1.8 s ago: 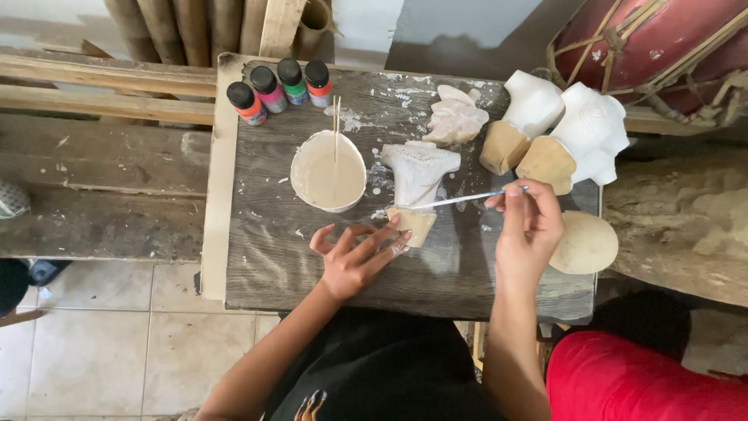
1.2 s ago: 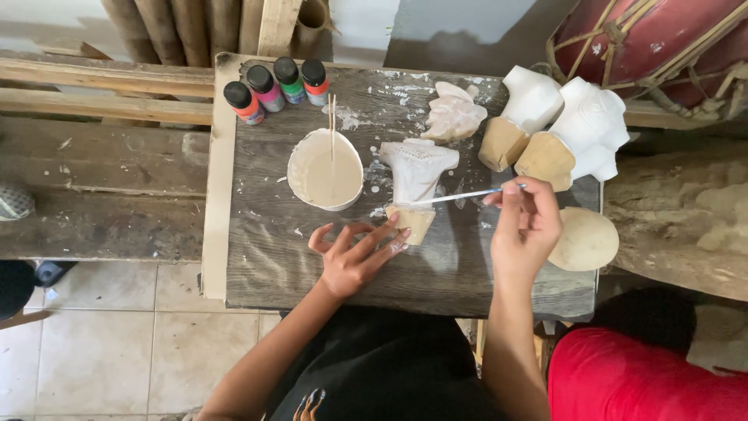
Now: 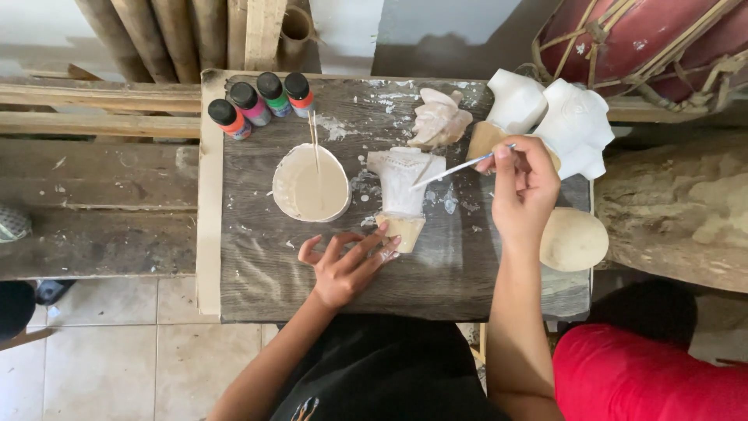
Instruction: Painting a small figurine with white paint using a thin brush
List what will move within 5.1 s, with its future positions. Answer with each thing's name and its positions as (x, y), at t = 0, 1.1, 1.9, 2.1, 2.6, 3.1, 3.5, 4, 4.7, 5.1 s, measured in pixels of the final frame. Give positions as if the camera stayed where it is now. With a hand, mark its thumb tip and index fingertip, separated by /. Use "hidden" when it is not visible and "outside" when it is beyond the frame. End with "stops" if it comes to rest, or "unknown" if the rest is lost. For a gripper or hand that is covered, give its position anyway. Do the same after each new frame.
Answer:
thin paintbrush: (460, 167) (438, 176) (463, 168) (471, 166) (459, 184) (458, 148) (456, 150) (447, 144) (434, 142) (431, 133)
right hand: (506, 146)/(498, 148) (468, 151)/(461, 153) (511, 149)/(503, 149) (519, 151)/(510, 150) (498, 163)/(493, 163) (504, 136)/(494, 138) (504, 130)/(495, 135) (490, 125)/(480, 132) (469, 121)/(461, 125) (473, 115)/(461, 122)

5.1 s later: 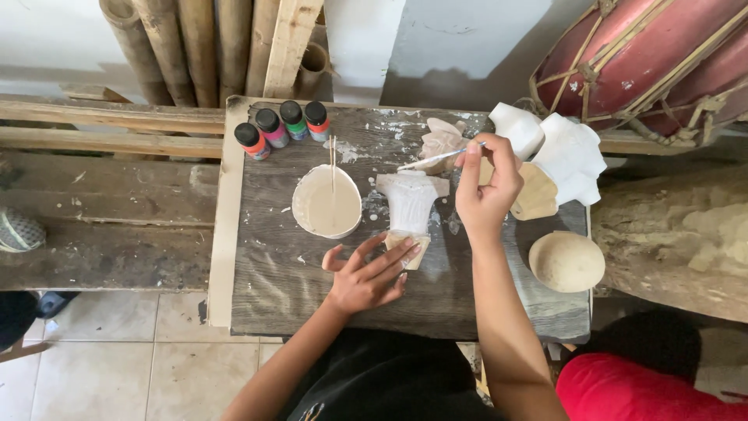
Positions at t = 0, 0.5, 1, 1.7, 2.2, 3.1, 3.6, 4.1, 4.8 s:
thin paintbrush: (441, 157) (434, 155) (418, 159) (435, 161) (415, 162) (435, 162) (443, 160) (459, 162) (447, 194)
right hand: (480, 142)/(469, 148) (471, 138)/(460, 144) (446, 146)/(437, 151) (457, 144)/(448, 153) (438, 143)/(430, 153) (457, 143)/(447, 150) (472, 142)/(462, 150) (496, 148)/(483, 153) (477, 172)/(469, 179)

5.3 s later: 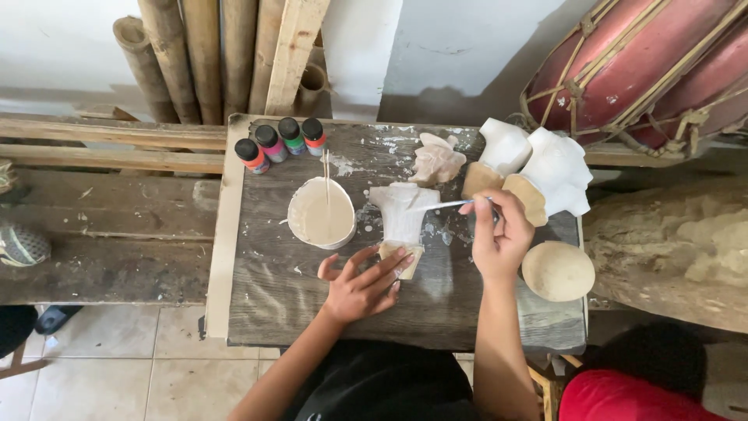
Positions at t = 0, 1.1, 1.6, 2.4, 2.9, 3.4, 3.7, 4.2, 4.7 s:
thin paintbrush: (449, 203) (467, 208) (468, 205) (462, 197) (467, 196) (468, 206) (469, 208) (471, 202) (486, 208)
right hand: (484, 197)/(475, 198) (490, 230)/(494, 226) (489, 225)/(492, 221) (485, 215)/(485, 209) (495, 213)/(493, 208) (500, 216)/(495, 211) (498, 210)/(492, 206) (504, 208)/(500, 203) (514, 223)/(514, 215)

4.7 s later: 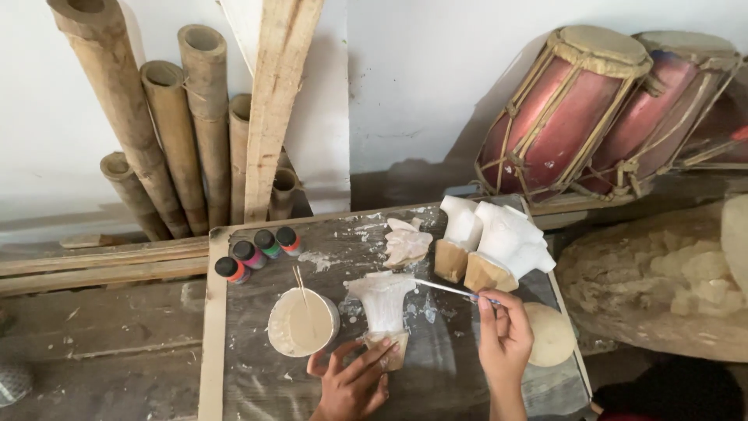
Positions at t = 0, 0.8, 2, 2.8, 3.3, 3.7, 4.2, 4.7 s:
thin paintbrush: (456, 291) (453, 295) hidden (415, 286) (432, 290) (427, 275) (426, 325) (432, 295)
left hand: (383, 369)/(395, 352) (378, 368)/(393, 356) (386, 377)/(382, 370) (376, 376)/(382, 360) (377, 375)/(382, 355) stops
right hand: (484, 303)/(483, 295) (485, 302)/(485, 297) (320, 324)/(318, 331) (453, 268)/(449, 266) (465, 274)/(462, 276) (463, 267)/(456, 265) (457, 331)/(447, 333) (464, 283)/(456, 282)

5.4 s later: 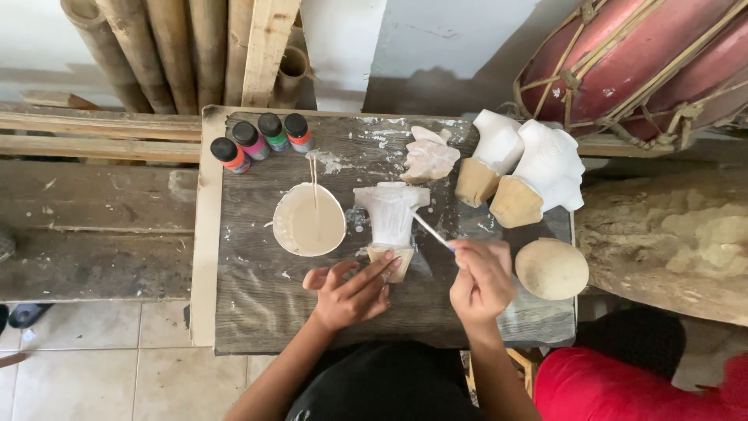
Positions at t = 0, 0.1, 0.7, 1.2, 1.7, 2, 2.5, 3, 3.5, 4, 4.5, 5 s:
thin paintbrush: (436, 235) (430, 251) (451, 209) (433, 214) (437, 240) (441, 199) (427, 243) (437, 193) (413, 253) (433, 193) (428, 243) (443, 213)
right hand: (462, 251)/(451, 255) (457, 268)/(446, 271) (488, 205)/(479, 203) (469, 225)/(458, 217) (475, 243)/(467, 239) (480, 193)/(472, 192) (463, 246)/(455, 246) (477, 187)/(469, 184) (446, 255)/(433, 259) (459, 194)/(449, 191) (471, 243)/(463, 239) (477, 217)/(470, 215)

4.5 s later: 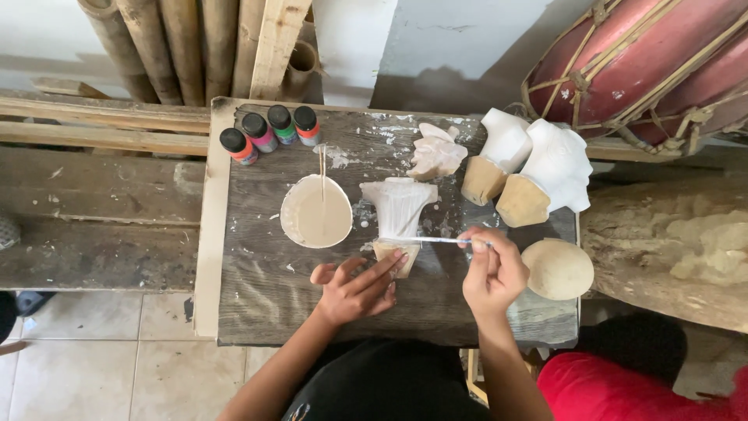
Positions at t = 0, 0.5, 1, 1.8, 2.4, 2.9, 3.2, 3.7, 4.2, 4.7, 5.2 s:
thin paintbrush: (436, 240) (452, 210) (460, 230) (460, 240) (442, 245) (458, 191) (447, 236) (442, 184) (442, 174) (437, 179) (432, 188)
right hand: (479, 240)/(471, 237) (486, 215)/(479, 212) (498, 227)/(489, 224) (508, 238)/(501, 235) (490, 244)/(482, 243) (500, 188)/(492, 188) (478, 238)/(469, 238) (484, 180)/(474, 181) (484, 168)/(476, 169) (481, 172)/(471, 175) (469, 179)/(459, 179)

